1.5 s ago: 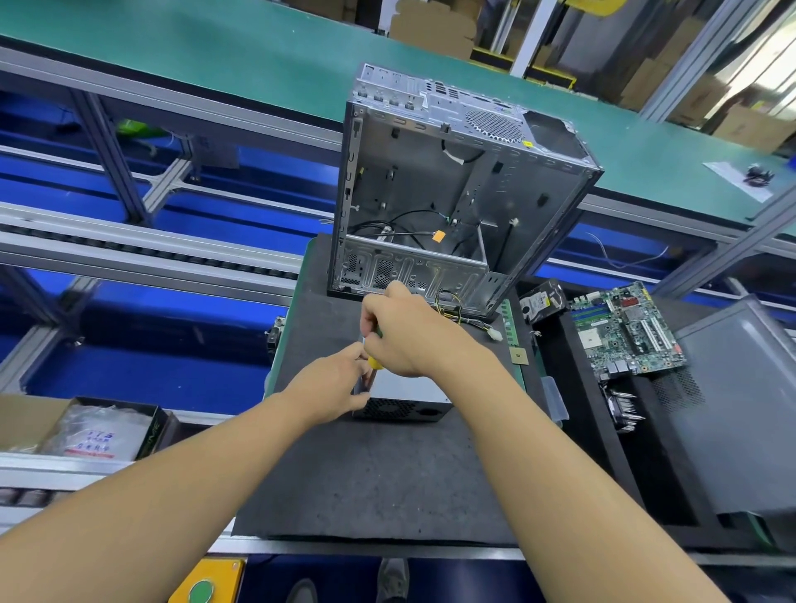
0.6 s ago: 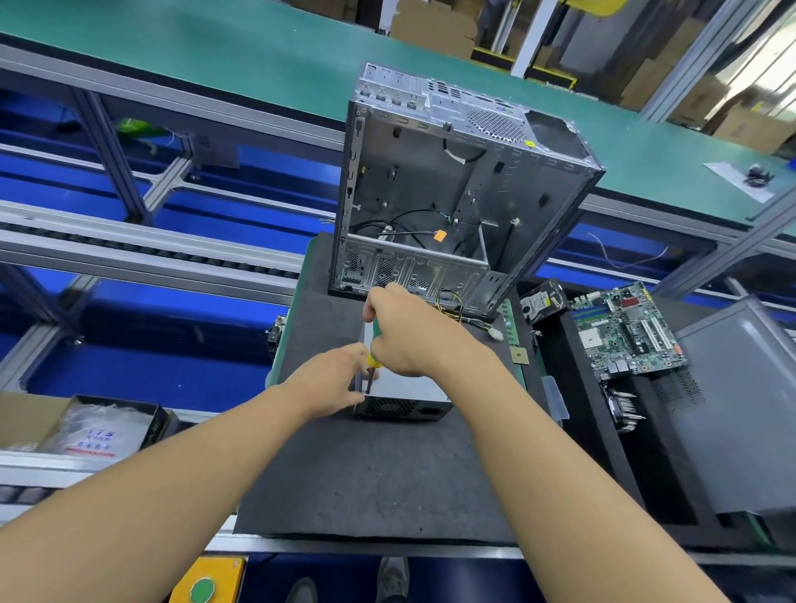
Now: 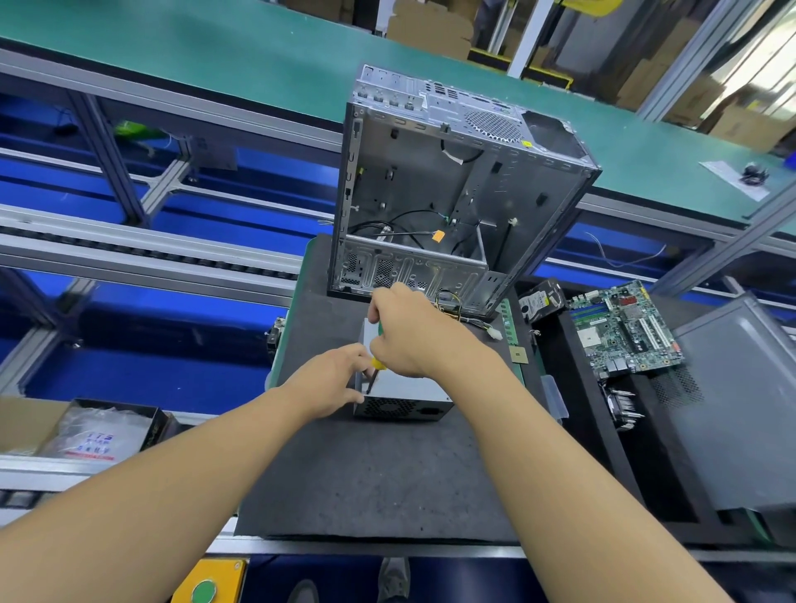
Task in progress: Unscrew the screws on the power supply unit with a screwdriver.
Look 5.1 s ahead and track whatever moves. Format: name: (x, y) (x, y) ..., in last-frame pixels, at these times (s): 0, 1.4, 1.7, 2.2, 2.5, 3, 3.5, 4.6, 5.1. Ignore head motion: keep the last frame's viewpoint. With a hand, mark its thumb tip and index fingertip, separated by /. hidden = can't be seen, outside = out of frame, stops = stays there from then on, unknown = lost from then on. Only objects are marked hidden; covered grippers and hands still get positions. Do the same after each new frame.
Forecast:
left hand: (364, 398)/(373, 379) (365, 398)/(369, 383) (364, 398)/(370, 374) (364, 396)/(370, 381) (364, 396)/(370, 384) (366, 395)/(370, 384) (364, 396)/(364, 393) (362, 397)/(367, 384) (362, 398)/(372, 377)
right hand: (384, 334)/(374, 320) (376, 308)/(388, 305) (380, 337)/(380, 319) (384, 333)/(375, 325) (378, 312)/(392, 313) (374, 309)/(396, 309) (365, 311)/(386, 307) (371, 323)/(373, 312) (376, 323)/(371, 319)

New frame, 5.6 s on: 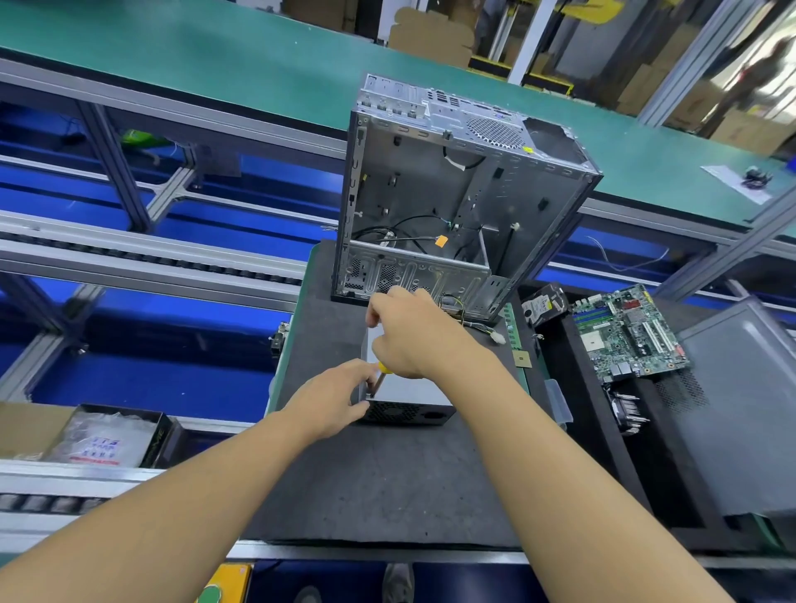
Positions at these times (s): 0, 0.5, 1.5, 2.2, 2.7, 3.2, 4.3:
green and yellow screwdriver: (382, 368) (379, 377) (494, 315) (651, 433) (586, 365) (483, 358) (463, 359)
power supply unit with cables: (408, 399) (408, 398) (413, 375) stops
grey metal power supply cover: (408, 387) (408, 387) (408, 387) (408, 387) (408, 387) (416, 367) (416, 369)
left hand: (367, 404)/(373, 389) (370, 403)/(372, 392) (407, 356)/(409, 349) (596, 432)/(595, 446) (543, 393)/(526, 351) (418, 414)/(438, 333) (427, 412)/(445, 347)
right hand: (385, 331)/(373, 322) (383, 336)/(364, 324) (516, 300)/(505, 297) (664, 442)/(651, 433) (584, 377)/(579, 367) (467, 359)/(473, 362) (443, 363)/(458, 371)

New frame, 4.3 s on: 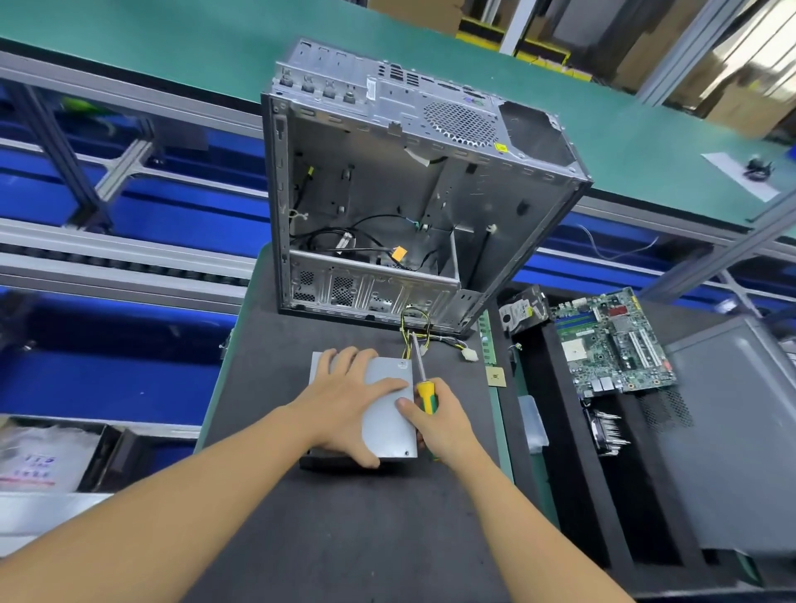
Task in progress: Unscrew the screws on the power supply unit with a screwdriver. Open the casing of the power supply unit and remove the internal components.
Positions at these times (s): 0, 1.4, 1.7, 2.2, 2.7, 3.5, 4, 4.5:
green and yellow screwdriver: (425, 389) (439, 391) (425, 405) (385, 447) stops
power supply unit with cables: (363, 415) (360, 429) (363, 434) (364, 433) (355, 437) (354, 436) (345, 437) (336, 414)
grey metal power supply cover: (366, 408) (362, 420) (366, 425) (366, 423) (355, 429) (354, 428) (345, 429) (373, 396)
left hand: (377, 461)/(403, 378) (358, 475)/(386, 376) (362, 479)/(393, 382) (366, 472)/(378, 389) (335, 481)/(346, 376) (322, 488)/(336, 368) (310, 486)/(324, 367) (308, 394)/(310, 337)
right hand: (400, 398)/(418, 404) (429, 393)/(426, 388) (419, 406)/(425, 395) (373, 485)/(361, 360) (366, 486)/(349, 372) (340, 486)/(313, 369) (333, 479)/(314, 362) (344, 401)/(367, 319)

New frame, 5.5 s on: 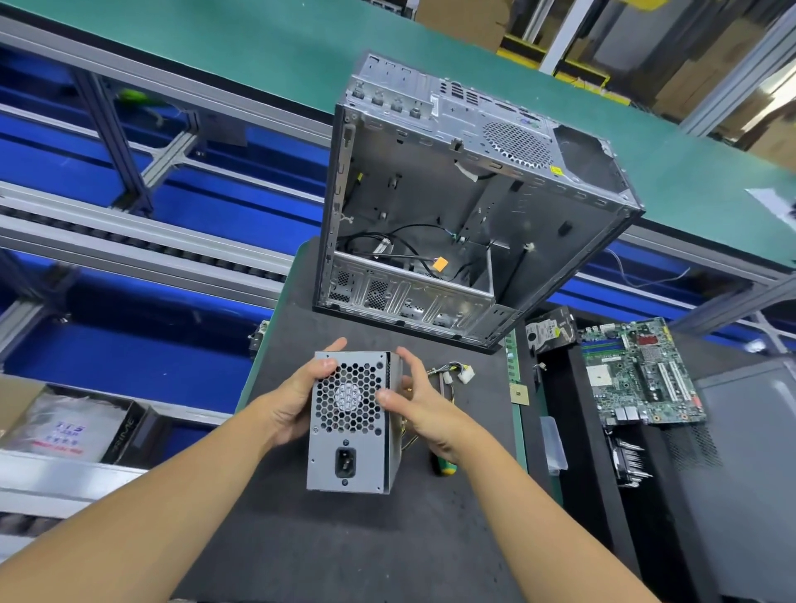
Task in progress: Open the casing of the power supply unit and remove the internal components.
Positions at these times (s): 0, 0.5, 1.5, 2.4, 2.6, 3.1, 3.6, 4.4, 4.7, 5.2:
power supply unit with cables: (352, 421) (334, 416) (325, 413) (340, 433) (337, 438) (341, 418) stops
grey metal power supply cover: (394, 420) (396, 412) (336, 403) (368, 392) (373, 387) (440, 383) (417, 408) (602, 493) (604, 485) (585, 450)
left hand: (342, 369)/(355, 343) (319, 374)/(349, 383) (318, 376)/(287, 345) (336, 327)/(345, 352) (328, 315)/(345, 336) (395, 347)/(400, 362) (394, 334)/(391, 354) (564, 455)/(545, 468) (573, 461)/(571, 454) (568, 455)/(582, 440)
right hand: (368, 394)/(392, 349) (374, 379)/(397, 341) (344, 351)/(398, 341) (405, 354)/(399, 371) (412, 346)/(405, 356) (429, 374)/(416, 376) (449, 379)/(421, 383) (612, 517)/(599, 507) (609, 513)/(602, 503) (582, 474)/(580, 466)

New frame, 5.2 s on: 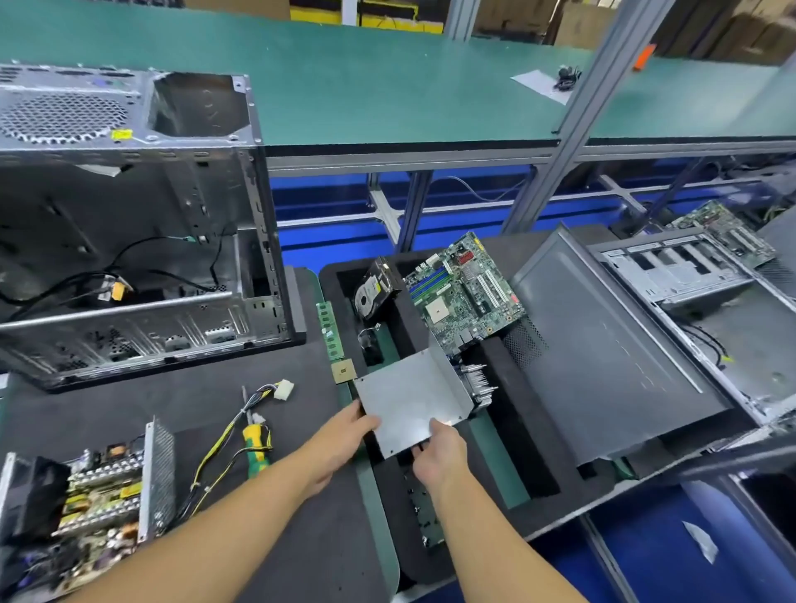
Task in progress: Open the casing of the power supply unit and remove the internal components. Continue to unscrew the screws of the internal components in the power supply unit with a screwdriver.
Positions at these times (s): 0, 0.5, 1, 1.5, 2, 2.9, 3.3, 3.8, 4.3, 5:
green and yellow screwdriver: (255, 441) (255, 441) (255, 441) (247, 439) (238, 441) (183, 436) (181, 458) (240, 432) (241, 433) (253, 444)
power supply unit with cables: (90, 510) (90, 510) (90, 510) (91, 513) (100, 513) (123, 517) (120, 528) (161, 490) (146, 517) (144, 520)
left hand: (379, 420)/(389, 397) (350, 406)/(350, 394) (234, 398)/(244, 393) (58, 457)/(63, 426) (27, 456)/(36, 436) (29, 498)/(45, 482) (17, 508)/(27, 483) (78, 473)/(72, 428) (55, 510)/(44, 513) (34, 502)/outside
right hand: (422, 423)/(421, 415) (414, 417)/(405, 433) (290, 417)/(270, 407) (246, 469)/(273, 429) (237, 449)/(266, 423) (195, 451)/(168, 447) (162, 496)/(195, 468) (228, 462)/(230, 452) (222, 449)/(249, 441) (260, 453)/(257, 458)

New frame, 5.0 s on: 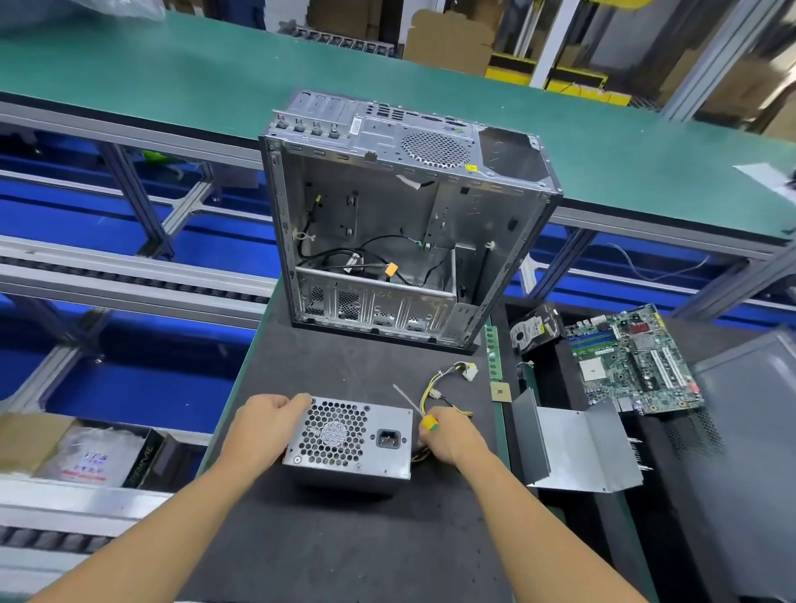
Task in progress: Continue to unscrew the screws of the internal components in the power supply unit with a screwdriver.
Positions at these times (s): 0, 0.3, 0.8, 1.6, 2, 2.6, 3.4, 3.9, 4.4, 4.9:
green and yellow screwdriver: (428, 423) (435, 420) (448, 403) (435, 401) (415, 428) (406, 401) (421, 371) (454, 353) (450, 360) (431, 358)
power supply unit with cables: (351, 444) (353, 445) (331, 425) (350, 414) (312, 458) (333, 436) (346, 435) (342, 444) stops
left hand: (305, 397)/(272, 420) (345, 409)/(330, 382) (328, 436)/(333, 355) (354, 450)/(383, 368) (302, 488)/(353, 418) (339, 474)/(367, 394) (369, 406)/(378, 386) (353, 401)/(377, 389) (316, 380)/(344, 383) (344, 403)/(369, 394)
right hand: (430, 432)/(424, 436) (428, 430)/(428, 434) (431, 400)/(430, 406) (425, 408)/(424, 409) (403, 432)/(407, 433) (405, 417)/(404, 395) (427, 351)/(404, 344) (423, 348)/(423, 348) (436, 343)/(441, 357) (416, 340)/(442, 319)

